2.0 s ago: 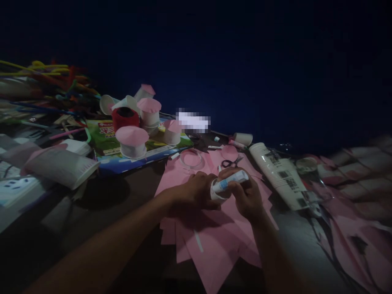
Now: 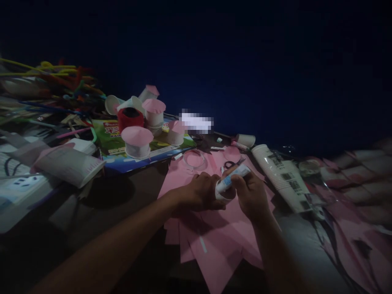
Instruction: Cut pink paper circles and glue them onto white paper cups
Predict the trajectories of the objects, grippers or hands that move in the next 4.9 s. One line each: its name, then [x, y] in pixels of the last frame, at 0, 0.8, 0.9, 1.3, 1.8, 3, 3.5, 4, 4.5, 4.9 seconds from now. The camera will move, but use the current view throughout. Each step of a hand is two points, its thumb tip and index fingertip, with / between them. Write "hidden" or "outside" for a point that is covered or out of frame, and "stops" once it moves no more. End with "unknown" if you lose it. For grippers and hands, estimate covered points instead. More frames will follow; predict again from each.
white and blue glue stick: [233, 179] [240, 185] [242, 185] [240, 179] [241, 175] [237, 180] [242, 171] [235, 171] [243, 180] [236, 178]
left hand: [224, 208]/[219, 185] [224, 209]/[221, 188] [224, 209]/[220, 188] [225, 209]/[220, 185] [225, 209]/[220, 186] [225, 209]/[220, 188] [227, 211]/[222, 188] [226, 211]/[223, 192] [225, 211]/[221, 192] [225, 211]/[219, 186]
right hand: [229, 175]/[226, 178] [229, 190]/[232, 194] [233, 189]/[234, 192] [237, 178]/[235, 178] [233, 178]/[233, 178] [235, 177]/[233, 177] [249, 166]/[241, 168] [234, 167]/[232, 168] [243, 168]/[241, 174] [235, 176]/[232, 176]

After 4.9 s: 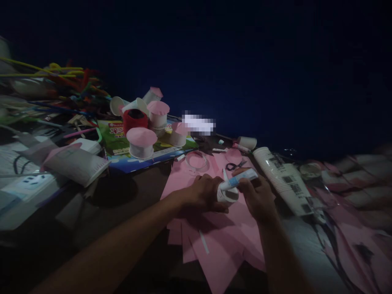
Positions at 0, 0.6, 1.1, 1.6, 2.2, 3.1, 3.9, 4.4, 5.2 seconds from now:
white and blue glue stick: [239, 180] [263, 174] [278, 161] [269, 172] [256, 189] [232, 172] [251, 172] [225, 178] [264, 167]
white paper cup: [227, 194] [227, 194] [226, 194] [225, 194] [225, 193] [221, 198] hidden hidden [225, 183]
pink paper circle: [233, 156] [233, 156] [233, 156] [234, 154] [237, 182] [229, 193] [228, 194] [222, 194] [223, 200]
left hand: [227, 213]/[222, 187] [228, 213]/[225, 191] [227, 213]/[225, 189] [227, 214]/[226, 191] [225, 214]/[219, 188] [228, 212]/[217, 201] [225, 215]/[220, 188] [228, 215]/[223, 195] [226, 181]/[225, 187]
right hand: [238, 178]/[235, 177] [261, 172]/[259, 170] [264, 162]/[275, 151] [236, 149]/[235, 138] [247, 186]/[245, 176] [232, 181]/[226, 165] [238, 187]/[241, 162] [221, 190]/[217, 174] [261, 171]/[264, 163]

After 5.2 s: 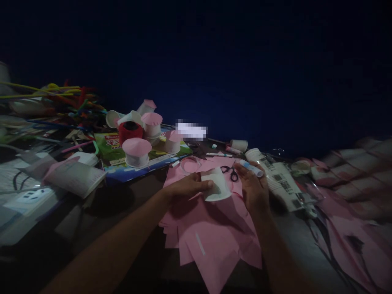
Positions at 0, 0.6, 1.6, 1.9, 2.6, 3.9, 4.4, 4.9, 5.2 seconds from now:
white and blue glue stick: [252, 168] [244, 168] [236, 169] [237, 171] [244, 175] [240, 177] [242, 176] [243, 171] [244, 168]
white paper cup: [216, 185] [217, 190] [218, 197] [217, 194] [206, 181] hidden [104, 120] stops
pink paper circle: [214, 201] hidden hidden hidden [214, 167] hidden hidden [82, 122] [82, 122]
left hand: [215, 183]/[217, 189] [211, 178]/[210, 195] [219, 186]/[212, 202] [218, 184]/[213, 199] [220, 186]/[210, 160] unknown
right hand: [249, 172]/[252, 164] [245, 173]/[244, 162] [250, 179]/[238, 161] [250, 186]/[238, 164] [255, 169]/[244, 168] [251, 169]/[243, 170] [250, 169]/[242, 170] unknown

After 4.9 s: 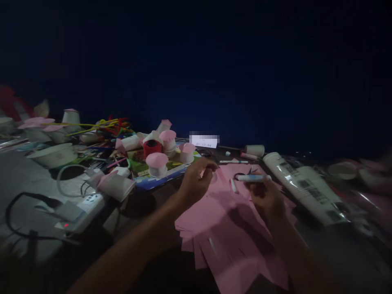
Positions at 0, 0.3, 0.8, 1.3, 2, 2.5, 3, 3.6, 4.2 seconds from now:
white and blue glue stick: [255, 177] [255, 174] [254, 172] [255, 173] [253, 172] [256, 171] [256, 171] [261, 172] [269, 169]
left hand: [209, 169]/[217, 170] [201, 167]/[206, 169] [202, 181]/[201, 176] [199, 184]/[205, 183] [208, 189]/[208, 189] [204, 191]/[205, 194] [215, 189]/[214, 192] [194, 183]/[187, 188] [205, 175]/[201, 180]

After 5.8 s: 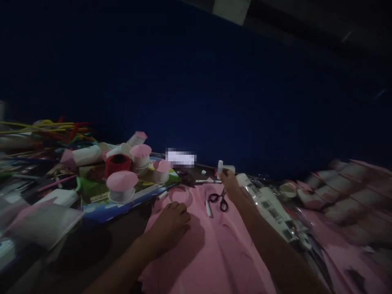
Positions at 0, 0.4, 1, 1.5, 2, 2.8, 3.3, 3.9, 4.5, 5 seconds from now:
white and blue glue stick: [220, 168] [211, 164] stops
white marker pen: [208, 208] [208, 208] [208, 208] [208, 208] [206, 207] [217, 194] [193, 221] [246, 170] [247, 167] [240, 193]
white paper cup: [229, 169] [229, 169] [229, 169] [229, 169] [229, 169] [229, 169] [229, 169] [229, 169] [229, 170] [218, 188]
left hand: [187, 226]/[186, 226] [188, 226]/[187, 226] [188, 221]/[189, 222] [190, 216]/[187, 220] [188, 214]/[189, 213] [180, 203]/[177, 210] [189, 205]/[188, 212] [189, 218]/[190, 222] [188, 219]/[189, 223] [194, 221]/[192, 198]
right hand: [219, 171]/[219, 171] [211, 167]/[212, 167] [220, 177]/[219, 174] [222, 204]/[217, 198] [207, 212]/[206, 201] [218, 206]/[212, 201] [200, 233]/[188, 222] [243, 179]/[238, 174] [235, 169]/[240, 164] [233, 188]/[235, 185]

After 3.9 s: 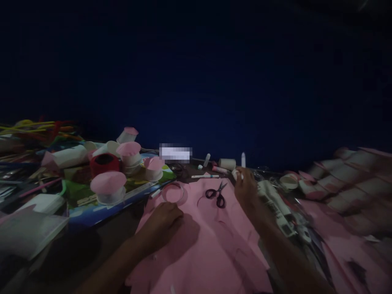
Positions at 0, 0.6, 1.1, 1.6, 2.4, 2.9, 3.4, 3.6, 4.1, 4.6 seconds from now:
white marker pen: [243, 164] [245, 160] [235, 190] [225, 188] [217, 214] [221, 233] [220, 236] [220, 235] [222, 232] [224, 225]
white paper cup: [227, 164] [226, 164] [211, 187] [180, 216] [181, 216] [184, 217] stops
left hand: [182, 218]/[183, 221] [181, 219]/[182, 222] [186, 222]/[183, 198] [184, 222]/[186, 204] [185, 218]/[187, 207] [190, 232]/[192, 211] [193, 235]/[193, 215] [193, 236]/[194, 216] [193, 237]/[194, 215] [189, 235]/[192, 210]
right hand: [239, 174]/[235, 169] [233, 163]/[238, 157] [227, 185]/[230, 182] [239, 195]/[231, 183] [219, 216]/[215, 208] [208, 227]/[204, 221] [206, 228]/[200, 221] [207, 227]/[201, 222] [209, 225]/[204, 220] [212, 219]/[208, 212]

